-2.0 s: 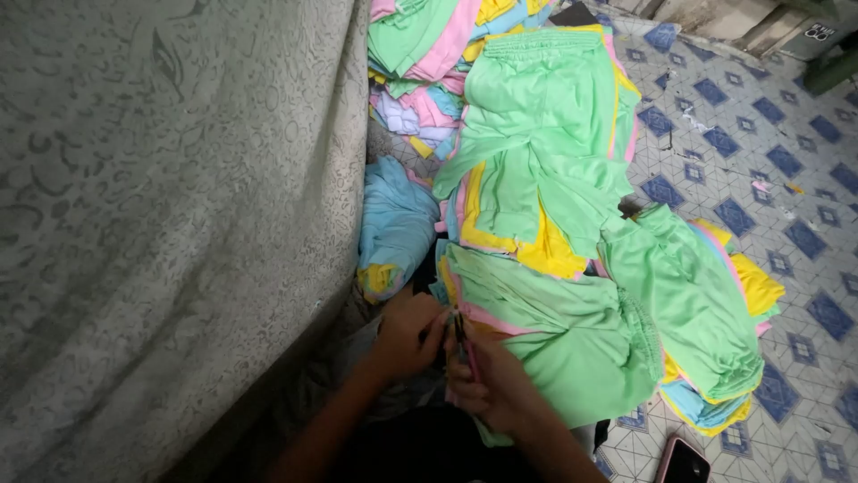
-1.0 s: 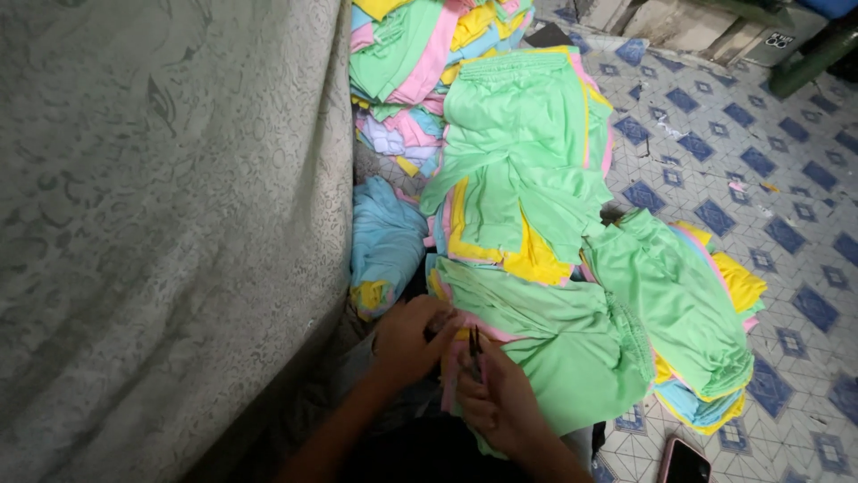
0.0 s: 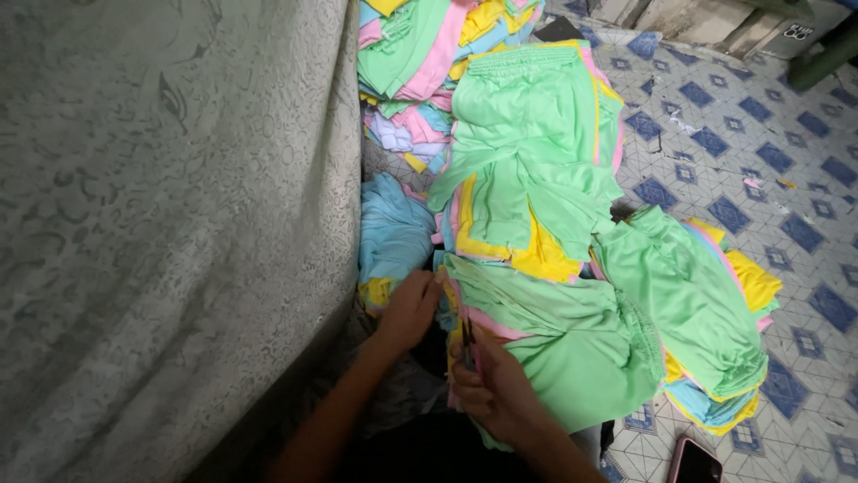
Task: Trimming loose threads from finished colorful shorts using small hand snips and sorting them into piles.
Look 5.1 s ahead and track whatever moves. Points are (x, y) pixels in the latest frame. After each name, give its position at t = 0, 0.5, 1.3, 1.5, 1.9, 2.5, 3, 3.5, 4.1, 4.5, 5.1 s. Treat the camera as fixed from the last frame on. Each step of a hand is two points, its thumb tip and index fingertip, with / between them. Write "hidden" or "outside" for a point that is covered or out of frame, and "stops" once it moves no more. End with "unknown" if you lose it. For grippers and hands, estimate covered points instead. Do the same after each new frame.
pink thread snips: (469, 343) (458, 333) (464, 344) (458, 342) (470, 343) (462, 341) (469, 338) (456, 339) (450, 332) (452, 327) (480, 341)
left hand: (439, 278)/(435, 299) (442, 302)/(434, 326) (438, 309)/(428, 330) (440, 314)/(430, 332) (447, 307)/(443, 308) (441, 310)/(433, 323) (427, 294)/(427, 295) (416, 290)/(415, 303) (431, 300)/(431, 306) (422, 300)/(424, 308) (445, 317)/(445, 320)
right hand: (474, 327)/(454, 352) (457, 307)/(447, 333) (467, 326)/(452, 349) (460, 322)/(446, 349) (472, 323)/(459, 351) (466, 322)/(450, 346) (470, 318)/(459, 342) (458, 321)/(448, 346) (447, 310)/(438, 334) (451, 307)/(447, 331) (482, 322)/(469, 345)

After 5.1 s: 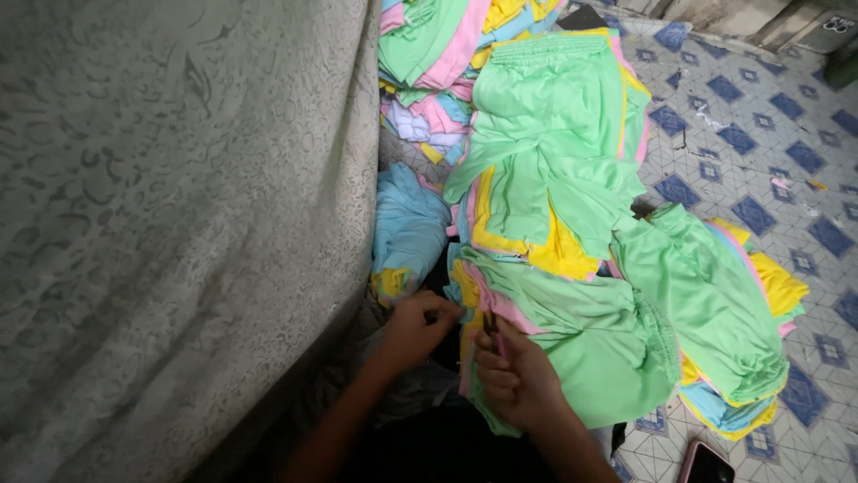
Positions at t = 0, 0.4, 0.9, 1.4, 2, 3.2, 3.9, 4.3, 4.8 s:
pink thread snips: (495, 337) (480, 341) (474, 342) (480, 336) (471, 330) (455, 309) (565, 334) (532, 355) (517, 384)
left hand: (460, 312)/(460, 314) (439, 297)/(436, 307) (437, 308)/(432, 319) (461, 299)/(458, 294) (434, 270)/(433, 277) (438, 281)/(440, 290) (492, 325)/(465, 340) (465, 289)/(452, 313) (463, 353)/(451, 384)
right hand: (497, 318)/(484, 341) (482, 321)/(476, 347) (476, 325)/(464, 348) (482, 318)/(470, 343) (473, 311)/(460, 334) (450, 289)/(443, 310) (569, 313)/(556, 335) (534, 333)/(520, 359) (518, 366)/(508, 394)

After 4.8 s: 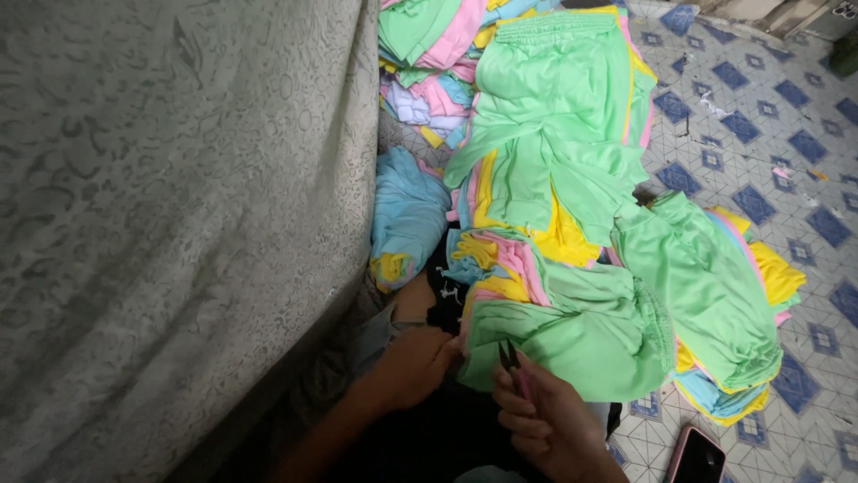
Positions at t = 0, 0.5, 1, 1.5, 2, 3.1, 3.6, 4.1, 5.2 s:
pink thread snips: (515, 370) (513, 370) (503, 364) (552, 353) (581, 348) (528, 365) (569, 379) (563, 358) (544, 328)
left hand: (461, 339)/(449, 369) (473, 375)/(460, 392) (465, 347)/(463, 356) (494, 372)/(489, 370) (513, 354)/(510, 344) (511, 332)/(504, 346) (531, 339)/(547, 319) (453, 307)/(454, 299) (486, 329)/(494, 311)
right hand: (516, 353)/(506, 380) (513, 352)/(502, 380) (505, 350)/(491, 377) (507, 360)/(524, 348) (531, 361)/(548, 338) (533, 337)/(501, 361) (573, 343)/(569, 386) (571, 326)/(549, 352) (514, 334)/(517, 333)

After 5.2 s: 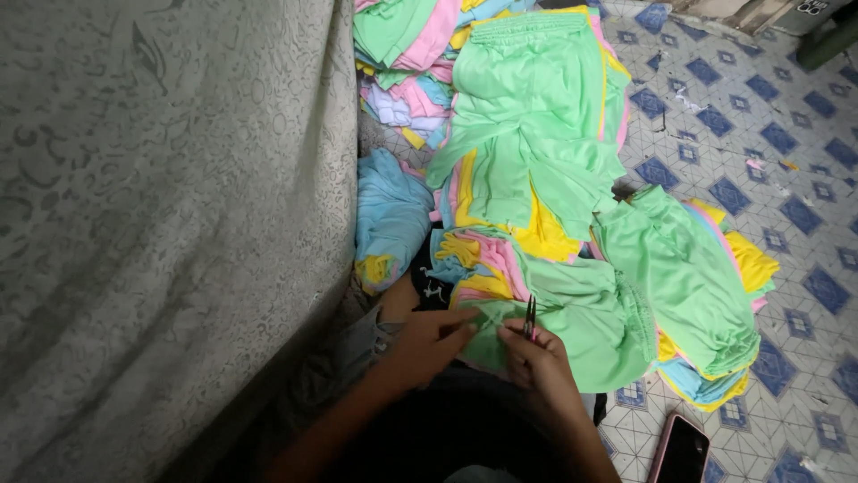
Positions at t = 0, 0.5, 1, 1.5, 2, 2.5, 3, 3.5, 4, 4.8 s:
pink thread snips: (530, 323) (524, 362) (491, 348) (488, 347) (513, 324) (580, 310) (521, 349) (484, 326) (503, 330) (475, 338)
left hand: (472, 327)/(480, 309) (475, 314)/(464, 333) (471, 320)/(463, 337) (470, 325)/(469, 337) (445, 322)/(447, 306) (460, 302)/(461, 303) (476, 302)/(478, 297) (472, 304)/(474, 299) (460, 305)/(463, 301) (450, 300)/(436, 316)
right hand: (501, 330)/(503, 330) (522, 329)/(496, 349) (494, 327)/(477, 358) (491, 328)/(483, 360) (490, 333)/(494, 302) (544, 309)/(551, 300) (520, 319)/(498, 344) (488, 306)/(473, 333) (505, 307)/(492, 330) (475, 318)/(462, 345)

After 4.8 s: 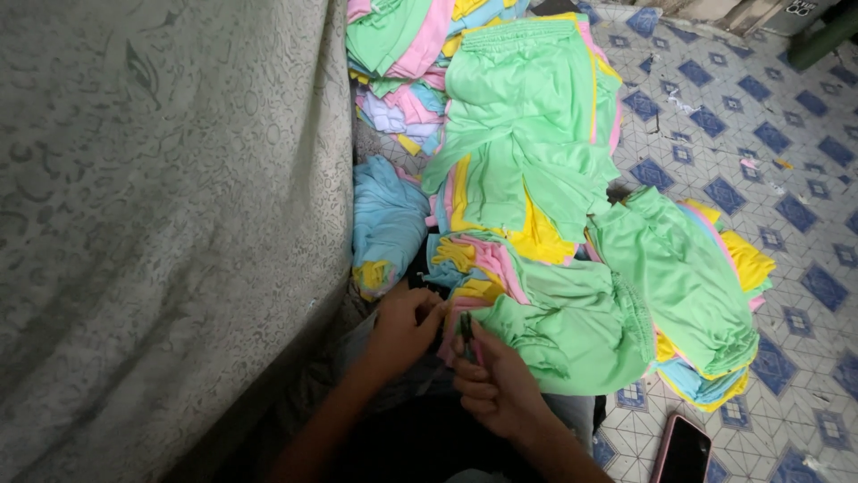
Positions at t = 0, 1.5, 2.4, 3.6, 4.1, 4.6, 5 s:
pink thread snips: (472, 341) (466, 333) (478, 338) (510, 328) (540, 324) (546, 306) (548, 302)
left hand: (446, 303)/(432, 320) (448, 303)/(443, 313) (433, 313)/(434, 327) (455, 315)/(455, 318) (464, 320)/(482, 302) (465, 314)/(470, 287) (427, 294)/(431, 281)
right hand: (472, 321)/(459, 348) (464, 307)/(456, 338) (481, 320)/(470, 347) (515, 303)/(495, 332) (498, 340)/(520, 303) (521, 333)/(512, 305) (523, 324)/(511, 298)

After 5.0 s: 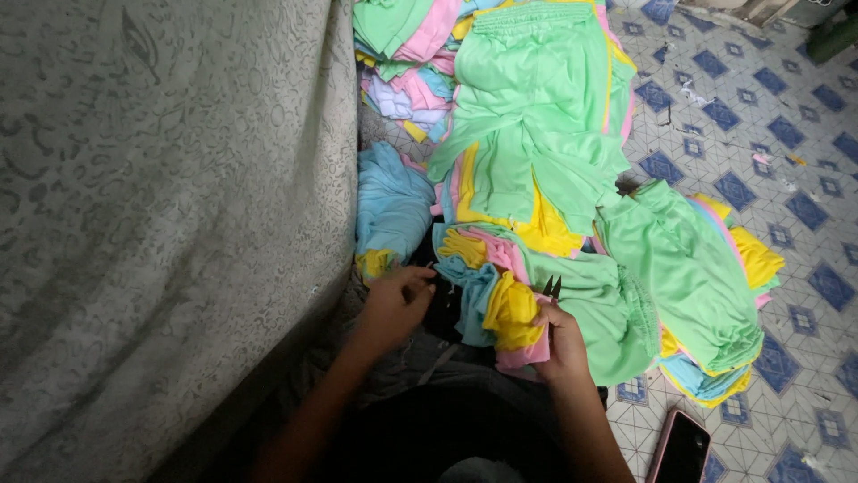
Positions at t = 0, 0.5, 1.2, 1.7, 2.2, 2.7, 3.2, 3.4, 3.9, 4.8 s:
pink thread snips: (552, 295) (570, 300) (469, 334) (465, 325) (515, 317) (523, 330) (487, 340) (492, 336) (482, 326) (659, 354)
left hand: (431, 285)/(435, 271) (457, 281)/(444, 299) (448, 284)/(439, 296) (449, 293)/(443, 309) (460, 309)/(456, 293) (468, 311)/(469, 289) (462, 295)/(460, 296) (458, 293)/(455, 292) (457, 293)/(451, 300) (426, 310)/(416, 307)
right hand: (527, 317)/(515, 290) (542, 315)/(554, 319) (470, 312)/(453, 335) (463, 305)/(456, 329) (523, 294)/(491, 306) (529, 306)/(501, 326) (488, 319)/(466, 345) (492, 314)/(472, 337) (483, 304)/(471, 327) (618, 312)/(628, 312)

